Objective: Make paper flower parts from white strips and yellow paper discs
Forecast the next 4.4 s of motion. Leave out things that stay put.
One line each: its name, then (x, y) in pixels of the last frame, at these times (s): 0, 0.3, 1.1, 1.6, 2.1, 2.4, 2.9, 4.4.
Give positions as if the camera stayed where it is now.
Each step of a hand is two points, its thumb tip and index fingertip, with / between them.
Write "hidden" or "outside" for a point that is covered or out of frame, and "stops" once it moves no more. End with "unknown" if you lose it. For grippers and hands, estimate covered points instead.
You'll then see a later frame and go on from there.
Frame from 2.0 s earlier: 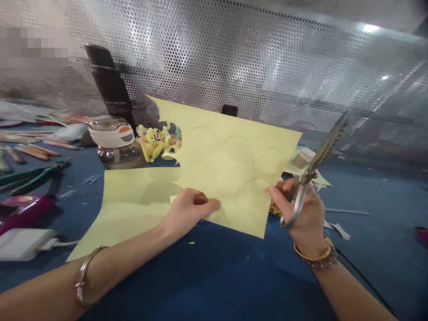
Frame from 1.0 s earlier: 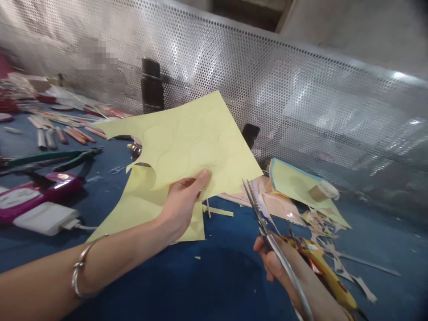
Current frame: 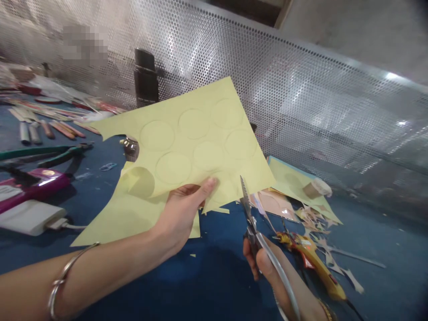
yellow paper sheet with traced circles: (197, 145) (197, 144) (197, 144) (199, 149) (207, 150) (209, 154) (218, 156) (226, 181)
left hand: (216, 179)/(209, 200) (216, 181)/(210, 201) (218, 180)/(212, 197) (217, 181)/(209, 198) (221, 191)/(201, 208) (221, 184)/(203, 205) (221, 182)/(198, 200) (225, 188)/(200, 194)
right hand: (256, 248)/(247, 260) (255, 250)/(253, 266) (251, 249)/(257, 270) (254, 250)/(260, 273) (259, 249)/(257, 267) (257, 250)/(260, 271) (256, 248)/(268, 273) (260, 253)/(270, 271)

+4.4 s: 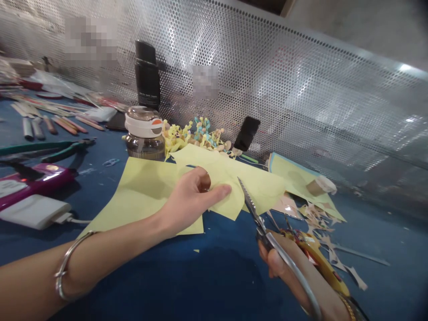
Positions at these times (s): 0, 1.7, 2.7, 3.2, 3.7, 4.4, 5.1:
yellow paper sheet with traced circles: (231, 177) (246, 186) (261, 203) (263, 207) (267, 209) (265, 215) (259, 209)
left hand: (230, 185)/(204, 190) (226, 183)/(221, 174) (236, 197)/(230, 171) (236, 197)/(230, 169) (245, 204)/(238, 188) (234, 191)/(235, 189) (230, 193)/(229, 191)
right hand: (266, 250)/(275, 268) (264, 248)/(277, 265) (263, 256)/(255, 266) unknown

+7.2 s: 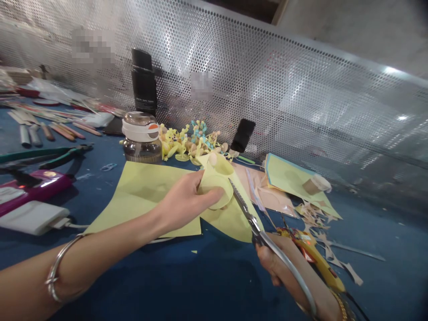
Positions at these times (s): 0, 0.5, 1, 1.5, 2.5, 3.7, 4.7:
yellow paper sheet with traced circles: (235, 219) (231, 222) (230, 223) (230, 224) (231, 227) (239, 242) (236, 242)
left hand: (222, 191)/(218, 193) (226, 185)/(222, 191) (228, 190)/(222, 199) (226, 190)/(223, 194) (227, 186)/(223, 195) (230, 192)/(226, 194) (229, 192)/(228, 194)

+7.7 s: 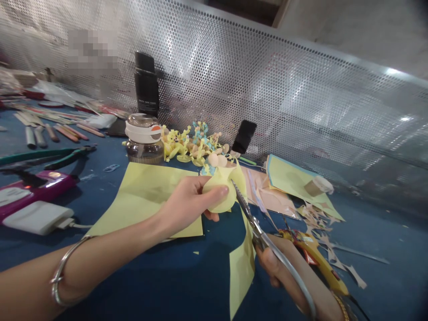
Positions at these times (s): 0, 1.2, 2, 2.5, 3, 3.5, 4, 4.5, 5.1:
yellow paper disc: (220, 194) (218, 196) (218, 197) (216, 197) (218, 202) (217, 202) (216, 205) (216, 204) (213, 209)
left hand: (228, 189)/(224, 201) (227, 190)/(222, 200) (230, 190)/(226, 202) (227, 192)/(221, 202) (228, 197)/(216, 207) (229, 193)/(216, 206) (228, 196)/(202, 200) (226, 192)/(207, 201) (225, 199)/(207, 207)
right hand: (258, 247)/(272, 272) (259, 248)/(264, 270) (257, 249)/(274, 275) (259, 249)/(272, 273) (259, 251)/(270, 274) (257, 248)/(273, 271) (257, 251)/(274, 275) (257, 250)/(275, 272) (258, 256)/(274, 274)

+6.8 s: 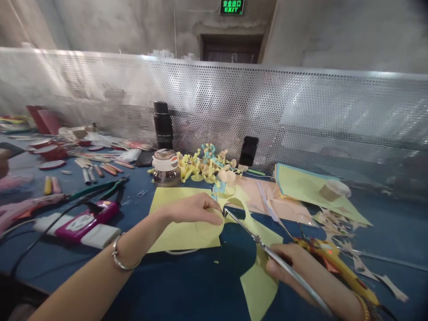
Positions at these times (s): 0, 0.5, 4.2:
yellow paper sheet with traced circles: (262, 245) (244, 233) (244, 233)
metal scissors: (259, 243) (245, 269) hidden
yellow paper disc: (211, 223) (209, 205) (230, 147)
left hand: (223, 223)/(205, 221) (221, 194)/(216, 200) (228, 141)/(229, 142)
right hand: (261, 264)/(278, 277) (266, 289)/(265, 279) (263, 154)/(263, 154)

